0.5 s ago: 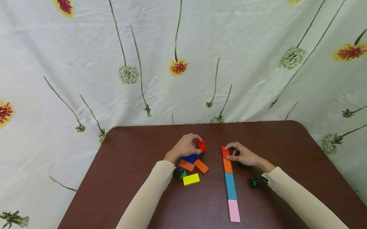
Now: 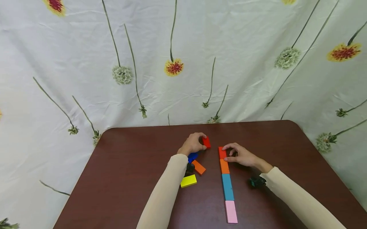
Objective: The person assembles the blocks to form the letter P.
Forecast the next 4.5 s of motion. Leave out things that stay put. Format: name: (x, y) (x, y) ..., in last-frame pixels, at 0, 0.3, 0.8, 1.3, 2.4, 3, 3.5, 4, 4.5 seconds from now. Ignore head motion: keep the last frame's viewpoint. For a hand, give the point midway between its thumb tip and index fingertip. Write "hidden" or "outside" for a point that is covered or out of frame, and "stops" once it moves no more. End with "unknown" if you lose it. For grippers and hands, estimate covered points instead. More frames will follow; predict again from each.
red block: (206, 142) (212, 141) (218, 140) hidden (221, 141) stops
left hand: (200, 143) (205, 141) (211, 139) unknown

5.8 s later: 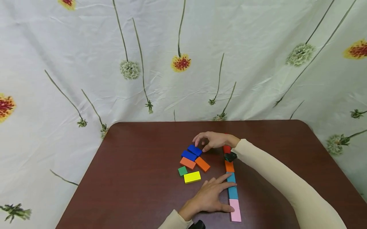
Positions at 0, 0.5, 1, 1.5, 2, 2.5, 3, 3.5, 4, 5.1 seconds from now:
dark blue block: (194, 150) (194, 149) (195, 149) (204, 141) (222, 133) (237, 133) (237, 134) stops
left hand: (228, 196) (228, 196) (228, 196) (228, 196) (229, 196) (228, 196) (228, 196) (229, 196) (228, 196) (229, 205)
right hand: (192, 149) (191, 151) (191, 152) (197, 141) (213, 133) (228, 133) (229, 133) (232, 137) stops

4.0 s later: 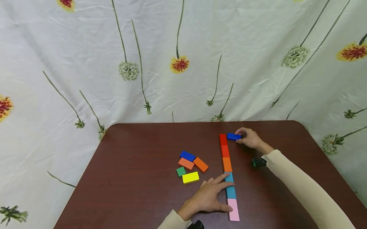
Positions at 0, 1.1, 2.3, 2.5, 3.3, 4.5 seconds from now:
left hand: (227, 196) (228, 204) unknown
right hand: (228, 138) (230, 137) (225, 135) (218, 137) (198, 159) (198, 161)

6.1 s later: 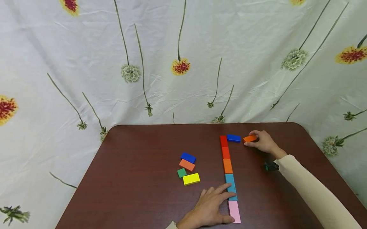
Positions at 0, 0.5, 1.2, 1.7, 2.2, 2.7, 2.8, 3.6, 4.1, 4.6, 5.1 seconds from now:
right hand: (239, 139) (243, 140) (238, 139) (231, 138) (232, 136) (238, 139) (238, 138) (209, 144) (190, 155) (183, 159) (184, 160)

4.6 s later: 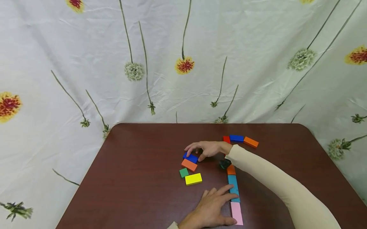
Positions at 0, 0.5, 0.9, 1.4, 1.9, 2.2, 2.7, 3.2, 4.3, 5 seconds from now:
dark blue block: (191, 158) (192, 159) (206, 146) (234, 137) (253, 145) (263, 150) stops
right hand: (185, 159) (186, 160) (200, 148) (227, 139) (245, 146) (255, 149) (256, 152) (256, 153) (249, 142) (211, 157)

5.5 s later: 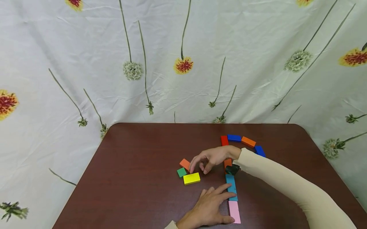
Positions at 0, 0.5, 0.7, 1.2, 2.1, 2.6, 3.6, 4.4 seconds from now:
yellow block: (192, 178) (192, 178) (192, 179) (194, 178) (207, 167) (236, 153) (262, 166) (261, 164)
right hand: (190, 173) (188, 178) (187, 179) (187, 179) (200, 168) (229, 154) (253, 165) (253, 164)

